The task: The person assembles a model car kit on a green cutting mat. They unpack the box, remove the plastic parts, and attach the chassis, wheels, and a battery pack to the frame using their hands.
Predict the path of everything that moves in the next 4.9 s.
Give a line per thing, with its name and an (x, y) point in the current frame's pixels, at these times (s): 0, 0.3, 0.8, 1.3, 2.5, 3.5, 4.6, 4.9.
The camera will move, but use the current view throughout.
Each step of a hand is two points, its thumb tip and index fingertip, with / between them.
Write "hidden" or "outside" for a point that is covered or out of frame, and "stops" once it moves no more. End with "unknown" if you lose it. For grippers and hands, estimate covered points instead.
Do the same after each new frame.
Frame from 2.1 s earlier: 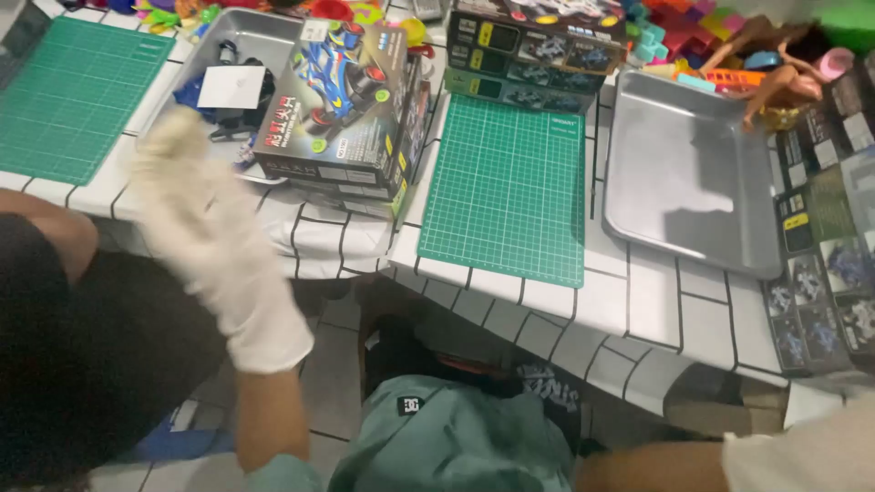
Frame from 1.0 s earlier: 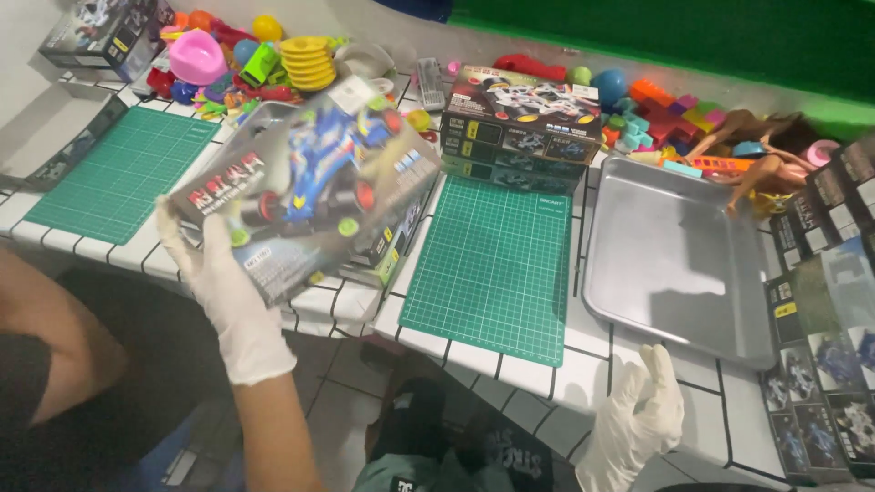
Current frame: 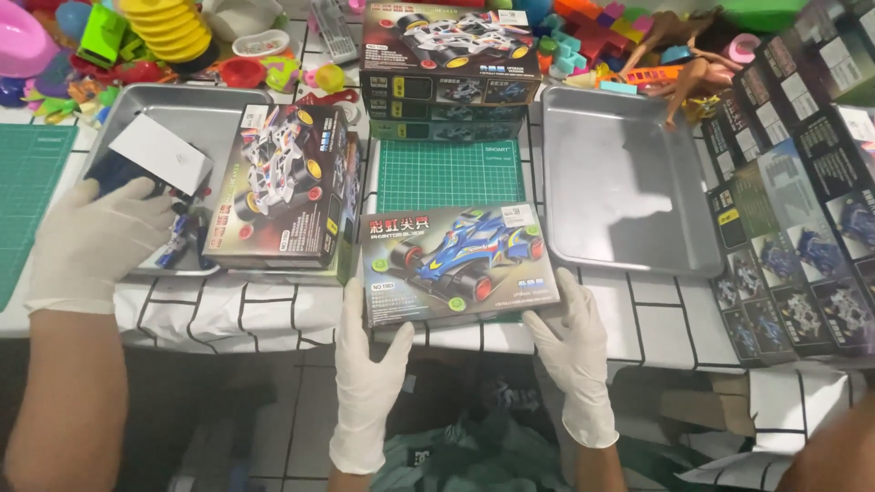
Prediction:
box lid with blue race car picture: (458, 262) (455, 258) (455, 238) (490, 358) hidden (399, 353) (678, 139) (640, 162)
grey cardboard box base: hidden hidden hidden (445, 237) (498, 235) (459, 289) (654, 144) (664, 140)
black plastic car chassis: hidden hidden hidden (425, 259) (460, 285) (425, 296) hidden hidden
blue car body shell: hidden hidden hidden (425, 225) (452, 238) (429, 267) (547, 199) (578, 181)
sticker sheet: hidden hidden hidden (501, 244) (557, 220) (506, 276) (630, 183) (604, 225)
left hand: (409, 325)/(354, 275) (392, 326)/(345, 279) (377, 311)/(339, 274) (325, 386)/(336, 341) unknown
right hand: (530, 315)/(561, 272) (517, 325)/(550, 270) (545, 303)/(560, 266) (547, 349)/(587, 315) (635, 253)/(618, 252) (555, 302)/(569, 266) (679, 239)/(736, 199) (654, 245)/(683, 214)

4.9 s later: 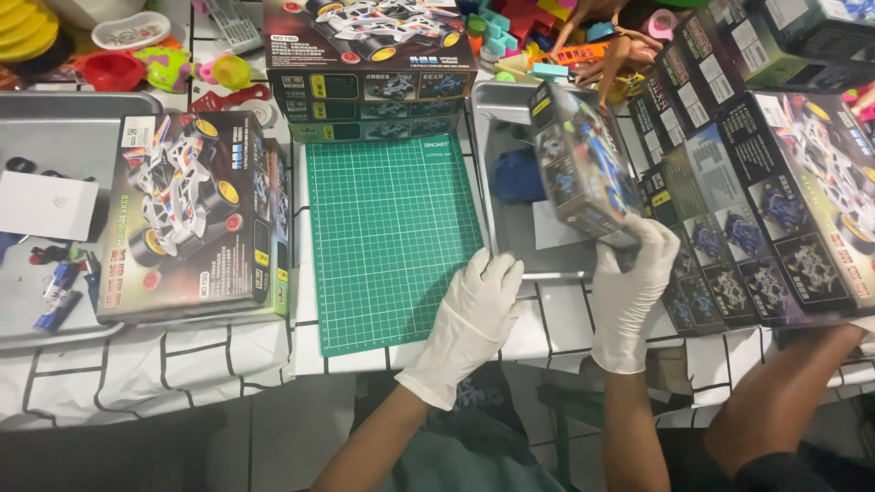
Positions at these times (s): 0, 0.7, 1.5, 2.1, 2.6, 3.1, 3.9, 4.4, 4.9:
box lid with blue race car picture: (585, 161) (636, 147) (396, 291) (394, 296) (395, 302) (384, 315) (391, 310) (387, 305) (383, 300)
grey cardboard box base: (609, 143) (636, 138) (393, 286) (391, 293) (393, 298) (382, 312) (390, 306) (386, 301) (383, 296)
black plastic car chassis: hidden hidden (567, 185) (567, 185) (567, 185) (567, 185) (606, 134) (525, 201) (525, 201)
blue car body shell: (517, 176) (517, 176) (517, 176) (517, 176) (533, 168) (587, 169) (599, 169) (607, 170) (607, 170)
sticker sheet: (555, 225) (555, 225) (575, 229) (620, 198) (587, 233) stops
left hand: (520, 306)/(519, 269) (495, 302)/(476, 255) (364, 351)/(368, 343) (384, 380)/(357, 366) (382, 372)/(324, 359) (373, 373)/(333, 360) (354, 391)/(329, 379) unknown
right hand: (604, 244)/(631, 216) (648, 271)/(678, 254) (594, 235)/(593, 203) (634, 221)/(632, 213) (558, 180)/(559, 160) (559, 188)/(579, 170) (598, 155)/(611, 155) (574, 184)/(562, 161) (536, 194)/(547, 165)

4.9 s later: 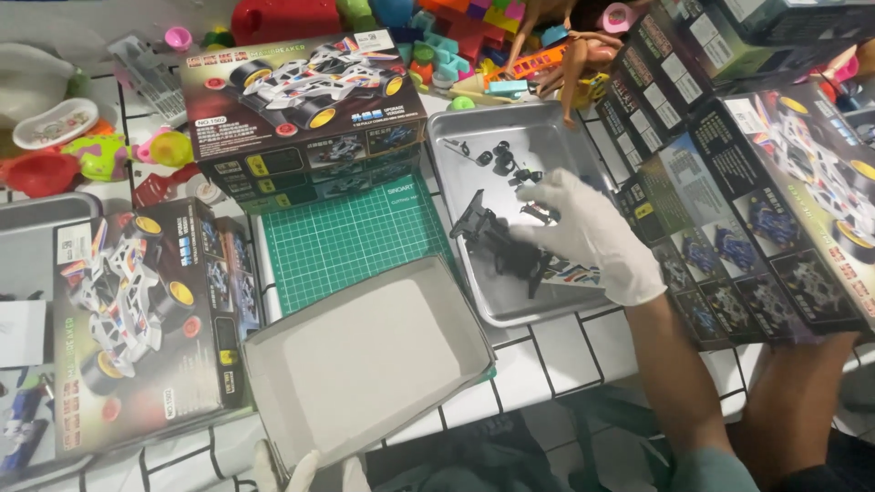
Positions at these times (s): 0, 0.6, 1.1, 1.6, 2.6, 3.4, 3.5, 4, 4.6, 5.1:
box lid with blue race car picture: (369, 366) (342, 281) (323, 91) (327, 113) stops
grey cardboard box base: (368, 364) (340, 281) (311, 58) (320, 82) stops
black plastic car chassis: (500, 243) (533, 196) (513, 231) (396, 349) (374, 344) stops
small metal contact clip: hidden hidden hidden hidden hidden hidden hidden (411, 278) (353, 360) (355, 356)
left hand: (343, 456)/(317, 455) (296, 404)/(281, 417) (280, 152)/(210, 93) (413, 388)/(355, 337) (402, 407)/(355, 397) (406, 421)/(375, 397) (405, 424)/(373, 402) (394, 390)/(334, 355) (369, 362)/(351, 356) (365, 364)/(356, 358)
right hand: (512, 231)/(520, 195) (538, 244)/(550, 188) (529, 272)/(537, 210) (448, 297)/(396, 296) (570, 216)/(574, 241) (579, 210)/(574, 212) (585, 202)/(584, 213) (426, 297)/(409, 269) (385, 364)/(373, 339) (370, 358)/(357, 352)

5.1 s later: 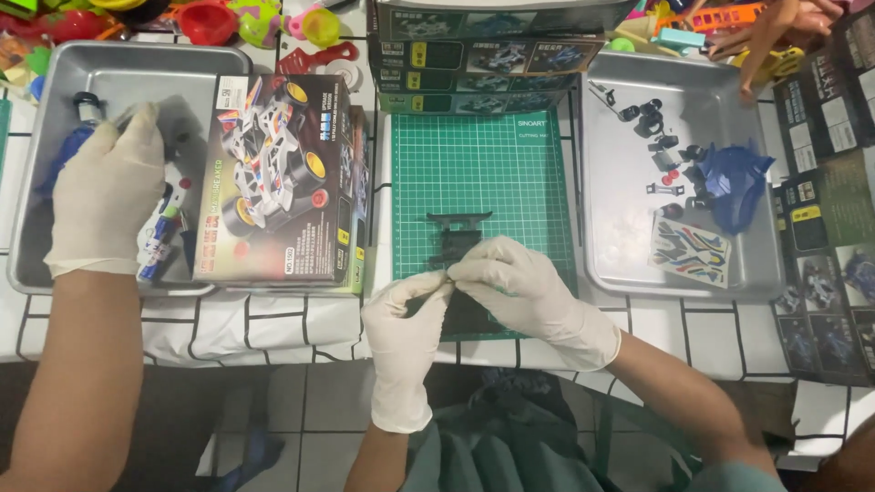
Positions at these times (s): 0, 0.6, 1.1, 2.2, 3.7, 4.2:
blue car body shell: (734, 186) (734, 186) (734, 186) (734, 186) hidden (716, 165)
small metal contact clip: (447, 275) (459, 248) stops
left hand: (454, 286)/(449, 277) (492, 323)/(423, 251) (493, 322)/(421, 251) (492, 322)/(422, 253) (478, 319)/(422, 239) (472, 319)/(420, 238)
right hand: (460, 282)/(450, 272) (468, 242)/(468, 245) (463, 238)/(458, 232) (499, 238)/(455, 206) (684, 152)/(664, 146) (713, 193)/(717, 164)

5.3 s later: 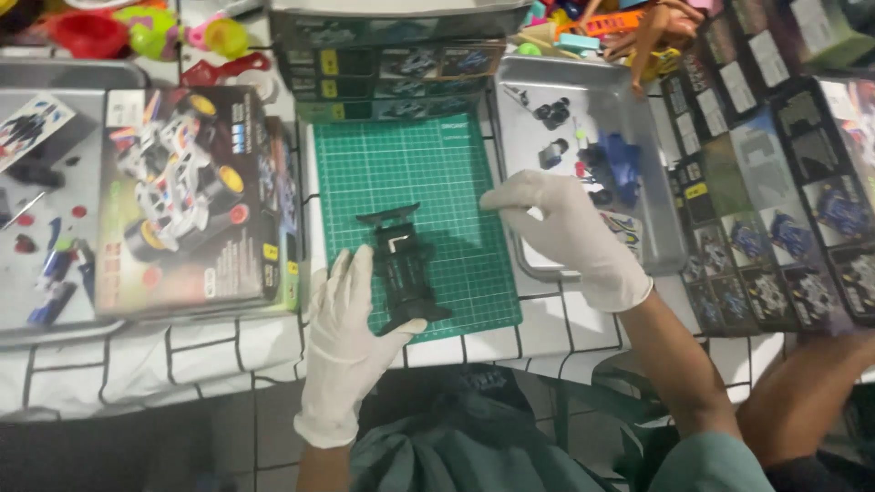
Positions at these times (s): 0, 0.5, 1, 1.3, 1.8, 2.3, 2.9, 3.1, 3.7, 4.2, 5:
small metal contact clip: (483, 204) (406, 241) stops
right hand: (508, 209)/(483, 206) (414, 243)/(404, 242) (408, 245)/(416, 253) (409, 245)/(404, 245) (418, 259)/(406, 246) (416, 259)/(406, 244) (407, 245)/(410, 249) (404, 245)/(409, 248) (411, 261)/(408, 254) (408, 254)/(412, 252) (421, 261)/(383, 219)

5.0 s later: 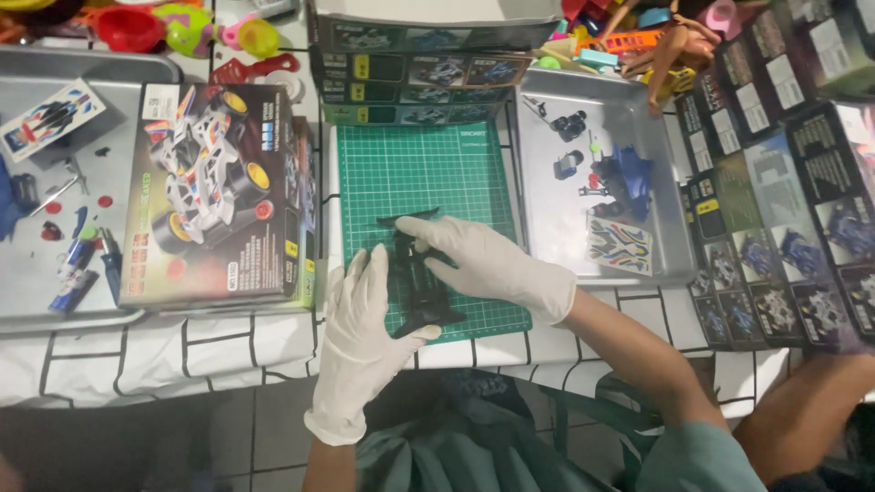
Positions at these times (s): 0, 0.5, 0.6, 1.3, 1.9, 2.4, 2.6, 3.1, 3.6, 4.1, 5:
small silver electric motor: (567, 164) (567, 164) (567, 164) (567, 164) (573, 159) (572, 164) (590, 152) (594, 194) (562, 202) (595, 235) (525, 308)
left hand: (447, 334)/(379, 246) (442, 328)/(381, 248) (447, 333)/(378, 249) (443, 326)/(371, 244) (432, 320)/(373, 251) (433, 323)/(375, 253) (434, 314)/(380, 247) (428, 311)/(377, 245) (499, 277)/(487, 249) (540, 312)/(524, 275) (478, 319)/(467, 302)
right hand: (434, 261)/(400, 219) (441, 262)/(410, 233) (475, 246)/(446, 217) (572, 158)/(570, 142) (561, 162)/(565, 148) (564, 170)/(564, 155) (577, 158)/(577, 141) (590, 205)/(574, 189) (541, 207)/(547, 178) (570, 252)/(579, 209) (497, 318)/(524, 293)

